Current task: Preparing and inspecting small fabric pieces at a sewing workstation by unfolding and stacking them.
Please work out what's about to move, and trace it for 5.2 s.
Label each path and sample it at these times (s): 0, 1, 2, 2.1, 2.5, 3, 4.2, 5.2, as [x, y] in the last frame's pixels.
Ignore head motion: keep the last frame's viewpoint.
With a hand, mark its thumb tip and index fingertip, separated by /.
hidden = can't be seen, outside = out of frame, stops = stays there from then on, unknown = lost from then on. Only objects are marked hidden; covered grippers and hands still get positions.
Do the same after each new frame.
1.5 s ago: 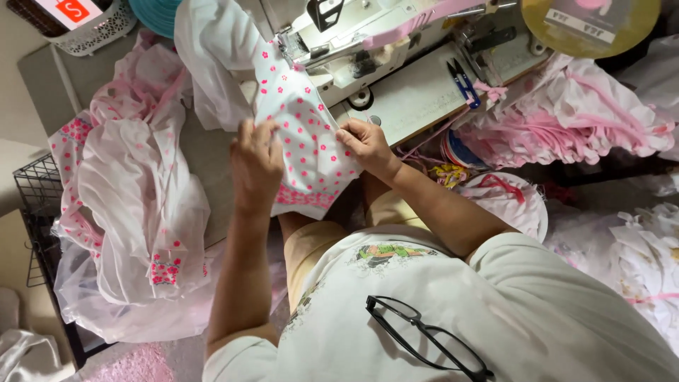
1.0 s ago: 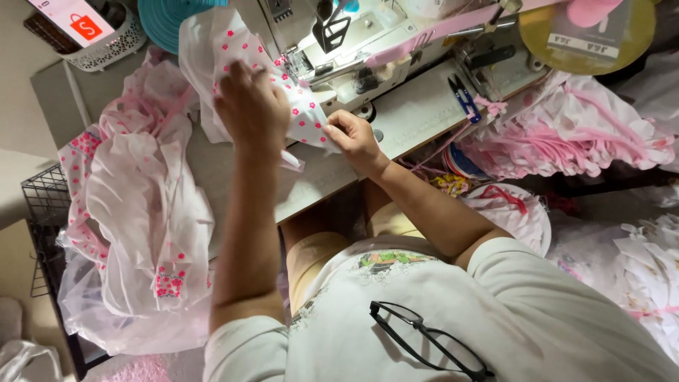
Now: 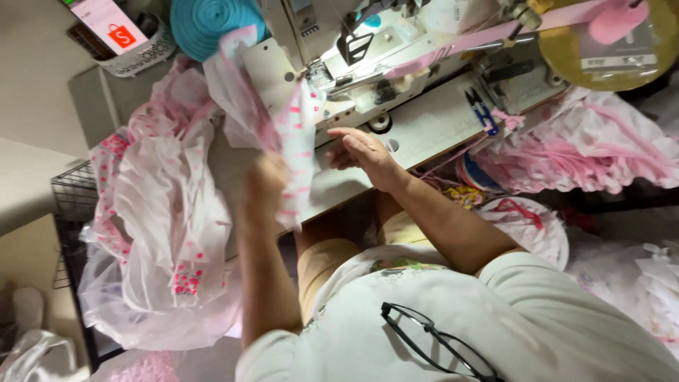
white garment piece with pink flowers: [274, 122] [246, 188] [319, 150] [323, 148] [307, 142] [321, 147] [264, 111] [235, 130]
white garment piece with pink flowers: [170, 212] [170, 212] [170, 212] [170, 212] [170, 212] [170, 212] [170, 212] [143, 205]
left hand: [264, 150]/[263, 144] [285, 221]/[285, 218] [324, 106]/[308, 86] [312, 112]/[304, 87] [337, 159]/[318, 124] [318, 125]/[301, 99] [254, 99]/[250, 77] [47, 195]/[24, 188]
right hand: [339, 138]/[324, 135] [296, 192]/[293, 179] [372, 133]/[372, 138] [369, 135]/[370, 140] [359, 139]/[358, 147] [357, 166]/[355, 168] [308, 118]/[310, 111] [152, 154]/[157, 121]

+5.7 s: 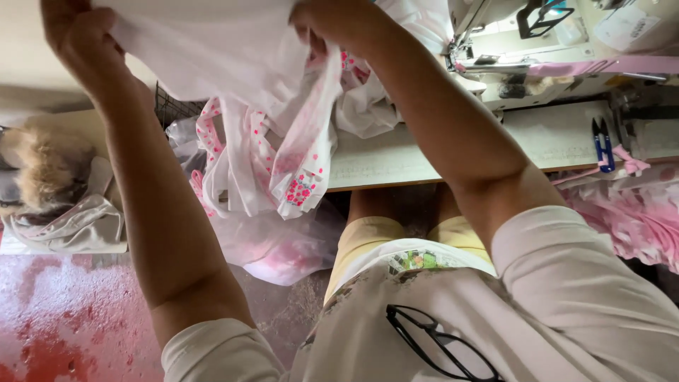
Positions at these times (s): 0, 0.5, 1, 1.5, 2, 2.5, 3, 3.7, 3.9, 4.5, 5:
white garment piece with pink flowers: [239, 69] [359, 145] [362, 164] [408, 126] [389, 121] [396, 110] [407, 94] [422, 87] [423, 88] [410, 86] [404, 92]
left hand: [120, 31]/[94, 13] [340, 97]/[339, 104] [379, 148]/[384, 142] [414, 66]/[429, 50] [448, 100]/[453, 76] [463, 88]/[459, 54] [382, 145]/[383, 128] [405, 107]/[406, 96] [444, 121]/[437, 89] [430, 107]/[444, 71] [438, 178]/[447, 171]
right hand: [298, 30]/[299, 34] [416, 192]/[414, 191] [420, 200]/[415, 187] [451, 146]/[448, 142] [459, 151]/[456, 152] [473, 138]/[472, 141] [453, 139]/[466, 144] [467, 114]/[461, 118] [486, 96]/[455, 118] [445, 86]/[445, 90] [468, 155]/[451, 144]

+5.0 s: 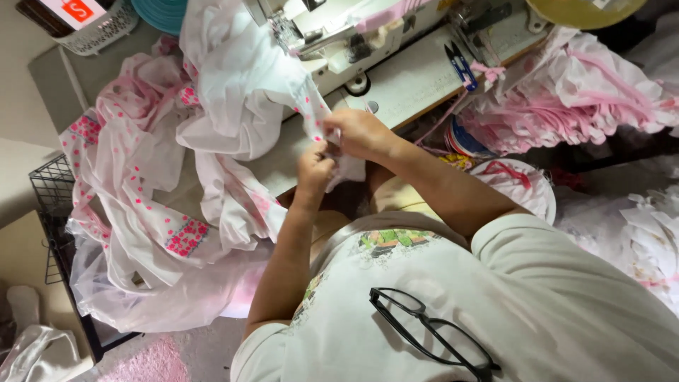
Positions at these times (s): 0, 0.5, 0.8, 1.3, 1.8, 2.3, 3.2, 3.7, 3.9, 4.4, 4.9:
white garment piece with pink flowers: [255, 101] [269, 108] [270, 107] [275, 106] [274, 110] [252, 84] [258, 89] [238, 67] [230, 58] [212, 43] [297, 127]
left hand: [333, 164]/[337, 154] [325, 169]/[337, 160] [321, 173]/[331, 170] [323, 178]/[332, 169] [269, 129]/[274, 122] [256, 61]/[250, 36] [316, 124]/[288, 82] [272, 91]/[254, 64] [253, 69]/[239, 41] [196, 68]/[199, 53] [294, 149]/[287, 128]
right hand: [345, 133]/[324, 130] [419, 79]/[413, 85] [374, 146]/[368, 135] [326, 109]/[328, 116] [332, 110]/[332, 121] [318, 94]/[322, 99] [333, 100]/[322, 81] [325, 107]/[314, 89] [305, 81]/[294, 68] [316, 93]/[304, 73] [360, 139]/[360, 142]

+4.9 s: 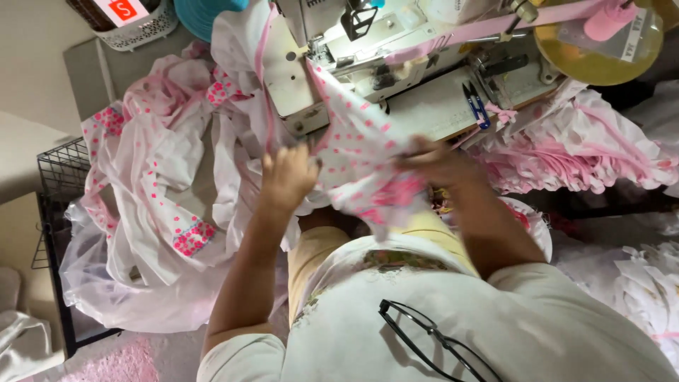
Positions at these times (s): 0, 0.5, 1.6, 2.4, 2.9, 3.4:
white garment piece with pink flowers: [324, 143] [264, 170] [294, 133] [289, 115] [297, 124] [291, 131]
left hand: [317, 164]/[312, 143] [302, 173]/[302, 158] [336, 101]/[326, 74] [297, 79]/[289, 53] [334, 183]/[332, 174] [301, 150]/[307, 141]
right hand: [384, 162]/[384, 165] [261, 128]/[258, 123] [382, 127]/[384, 135] [352, 141]/[357, 150] [356, 145]/[353, 140] [355, 123]/[346, 108]

